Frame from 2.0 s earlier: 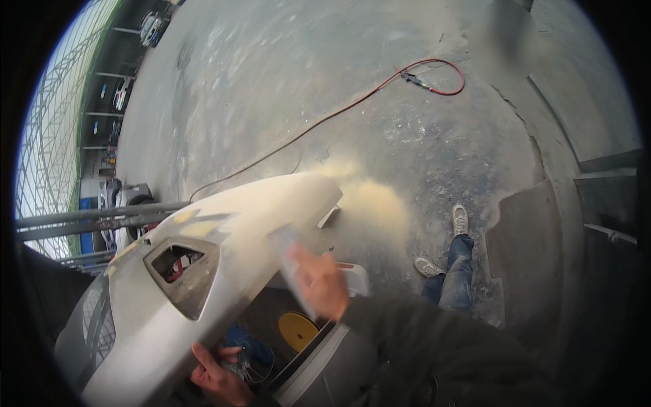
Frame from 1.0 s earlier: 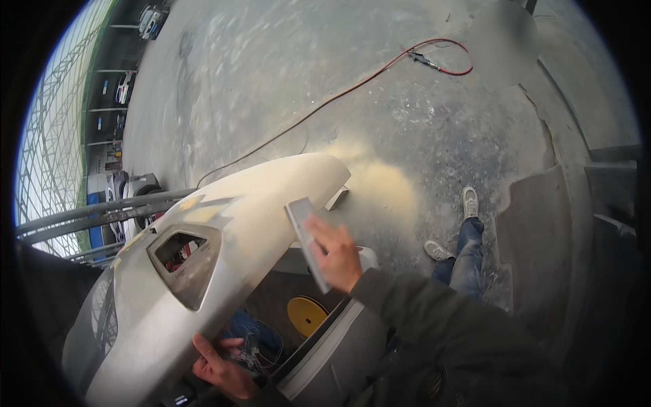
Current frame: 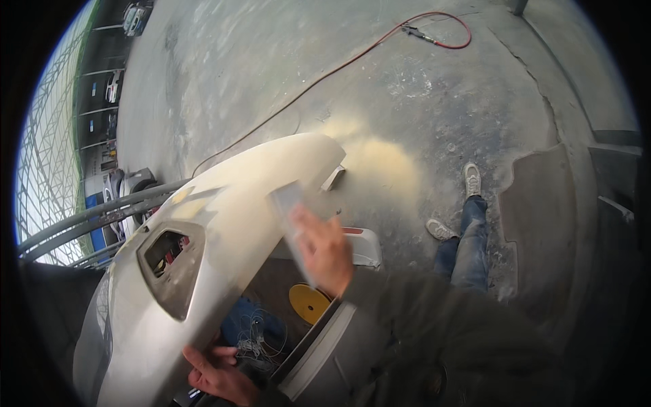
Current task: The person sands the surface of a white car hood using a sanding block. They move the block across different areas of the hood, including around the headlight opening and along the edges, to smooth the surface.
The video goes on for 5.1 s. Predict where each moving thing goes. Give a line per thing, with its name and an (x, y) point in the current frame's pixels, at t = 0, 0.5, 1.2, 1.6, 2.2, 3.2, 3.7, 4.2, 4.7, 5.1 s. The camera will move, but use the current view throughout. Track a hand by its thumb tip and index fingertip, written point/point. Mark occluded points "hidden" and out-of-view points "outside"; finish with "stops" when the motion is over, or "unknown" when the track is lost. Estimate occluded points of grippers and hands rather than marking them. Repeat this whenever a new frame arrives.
sanding block with black handle: (299, 230) (299, 220) (302, 216) (309, 214) (249, 270) (284, 271) (305, 217) (327, 189) (336, 176) (343, 173)
white car tailgate panel (hood): (183, 242) (186, 243) (184, 241) (185, 237) (182, 243) (188, 243) (195, 236) (199, 229) (206, 228) (205, 231)
left hand: (179, 346)/(210, 335) (179, 350)/(209, 337) (183, 345)/(212, 333) (181, 347)/(210, 333) (181, 346)/(212, 332) (173, 351)/(207, 343) (174, 354)/(214, 348) (168, 357)/(208, 349) (174, 364)/(188, 360) (178, 375)/(182, 370)
right hand: (305, 231)/(294, 210) (304, 222)/(297, 199) (301, 224)/(288, 204) (313, 211)/(305, 190) (266, 288)/(243, 273) (300, 249)/(294, 237) (318, 201)/(317, 197) (338, 174)/(332, 167) (349, 162)/(342, 157) (352, 159)/(345, 153)

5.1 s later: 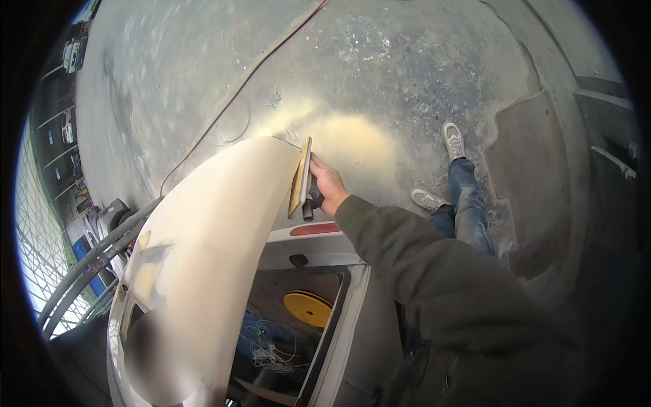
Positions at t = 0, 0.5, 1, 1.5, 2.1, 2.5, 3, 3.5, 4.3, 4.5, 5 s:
sanding block with black handle: (302, 179) (278, 245) (307, 154) (373, 163) (243, 279) (260, 264) (282, 258) (272, 287) (286, 276) (251, 317) (271, 300)
white car tailgate panel (hood): (173, 299) (170, 300) (185, 308) (167, 303) (138, 310) (129, 306) (133, 359) (141, 372) (147, 354) (153, 356) (149, 351)
left hand: outside outside outside outside outside outside/(258, 402) outside/(237, 402) outside/(232, 402) outside/(222, 402) stops
right hand: (308, 161)/(299, 154) (287, 230)/(288, 217) (295, 147)/(285, 145) (365, 160)/(355, 151) (248, 278)/(218, 271) (254, 270)/(240, 253) (278, 252)/(257, 233) (272, 288)/(249, 267) (288, 282)/(264, 266) (263, 322)/(236, 310) (271, 305)/(245, 291)

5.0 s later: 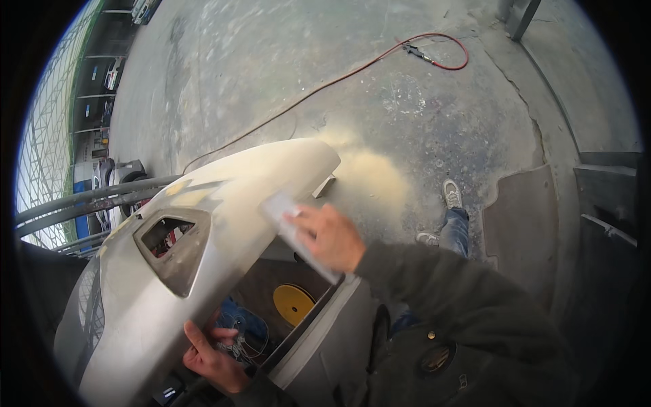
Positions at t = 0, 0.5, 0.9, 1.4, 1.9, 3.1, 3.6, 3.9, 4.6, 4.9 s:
sanding block with black handle: (300, 234) (317, 215) (312, 229) (286, 255) (287, 210) (265, 184) (240, 175) (212, 197) (239, 198) (211, 199)
white car tailgate panel (hood): (178, 232) (180, 225) (177, 229) (174, 239) (176, 244) (174, 245) (166, 262) (158, 261) stops
left hand: (182, 321)/(212, 315) (183, 320)/(210, 311) (181, 323)/(209, 312) (180, 329)/(209, 320) (192, 342)/(224, 336) (251, 372)/(296, 367) (270, 368)/(291, 369) (251, 357)/(277, 358) (263, 366)/(294, 372) (262, 373)/(290, 380)
right hand: (298, 237)/(283, 221) (316, 220)/(302, 203) (318, 232)/(305, 212) (295, 266)/(280, 246) (297, 216)/(279, 202) (272, 181)/(253, 184) (241, 172)/(228, 176) (215, 197)/(203, 200) (254, 194)/(227, 204) (223, 200)/(202, 204)

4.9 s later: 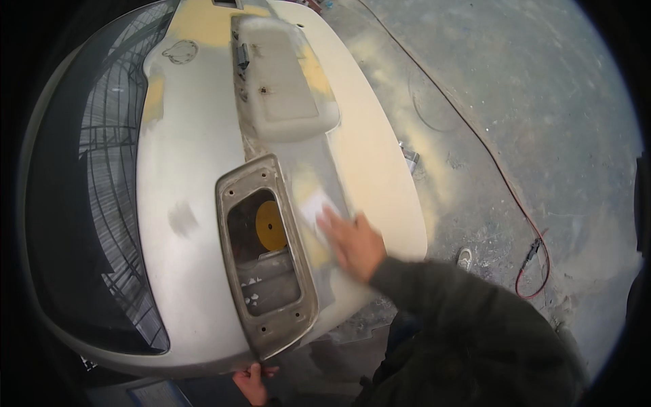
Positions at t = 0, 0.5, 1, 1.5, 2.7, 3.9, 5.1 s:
sanding block with black handle: (330, 226) (341, 267) (371, 291) (445, 279) (354, 268) (336, 244) (343, 263)
left hand: (250, 364)/(256, 367) (252, 366)/(259, 370) (256, 353)/(262, 356) (370, 341)/(362, 332) (357, 323)/(362, 313) (314, 337)/(312, 331) (304, 340)/(297, 330)
right hand: (335, 244)/(318, 221) (349, 276)/(329, 254) (372, 286)/(361, 265) (450, 265)/(429, 271) (345, 256)/(361, 220) (330, 236)/(334, 214) (331, 262)/(334, 244)

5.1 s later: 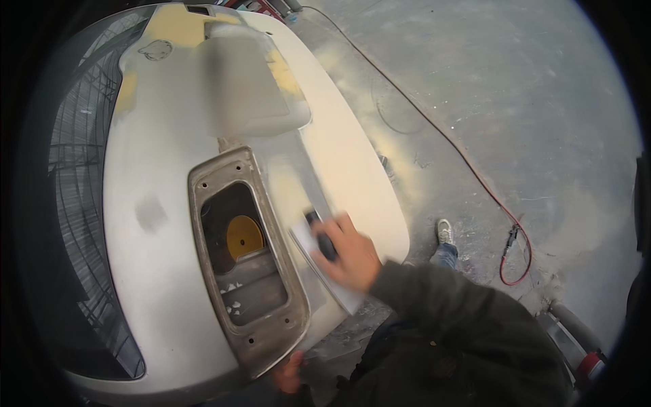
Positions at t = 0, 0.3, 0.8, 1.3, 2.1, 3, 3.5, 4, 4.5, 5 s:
sanding block with black handle: (328, 260) (316, 242) (323, 279) (315, 267) (300, 213) (303, 203) (317, 262) (322, 269) (305, 209) (306, 217)
white car tailgate panel (hood): (198, 171) (195, 171) (192, 175) (189, 174) (193, 172) (196, 169) (187, 179) (186, 179) (196, 168) (194, 173)
left hand: (296, 355)/(286, 345) (297, 356)/(290, 347) (300, 358)/(289, 345) (303, 361)/(293, 350) (304, 361)/(293, 349) (298, 361)/(287, 349) (293, 369)/(281, 357) (294, 364)/(290, 359) (293, 363)/(290, 358) (301, 365)/(286, 353)
right hand: (315, 261)/(316, 241) (305, 239)/(306, 219) (310, 270)/(310, 249) (301, 252)/(301, 233) (286, 200)/(289, 183) (291, 199)/(293, 181) (307, 253)/(307, 234) (310, 257)/(312, 238) (294, 208)/(295, 189) (296, 215)/(295, 194)

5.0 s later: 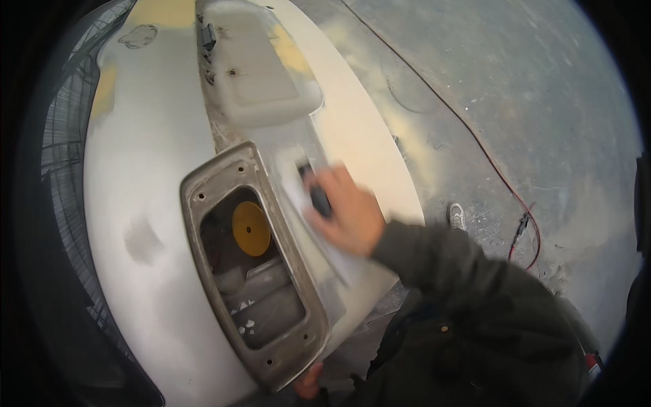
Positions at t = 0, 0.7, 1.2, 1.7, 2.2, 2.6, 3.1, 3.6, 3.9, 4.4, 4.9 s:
sanding block with black handle: (323, 220) (312, 186) (440, 234) (485, 256) (494, 229) (497, 233) (483, 251) (467, 309) (437, 340) (404, 346) (417, 301)
left hand: (315, 364)/(299, 351) (318, 358)/(309, 348) (356, 356)/(348, 356) (316, 201)/(286, 161) (369, 275)/(346, 240) (378, 269)/(359, 234) (383, 286)/(370, 255) (365, 313)/(354, 291) (375, 344)/(372, 324) (404, 370)/(399, 346) (358, 341)/(347, 324)
right hand: (312, 216)/(311, 192) (299, 172)/(304, 150) (429, 216)/(435, 192) (479, 238)/(484, 219) (489, 207)/(494, 191) (492, 210)/(496, 194) (482, 229)/(485, 214) (473, 291)/(480, 279) (448, 322)/(441, 319) (420, 351)/(407, 343) (421, 308)/(423, 288)

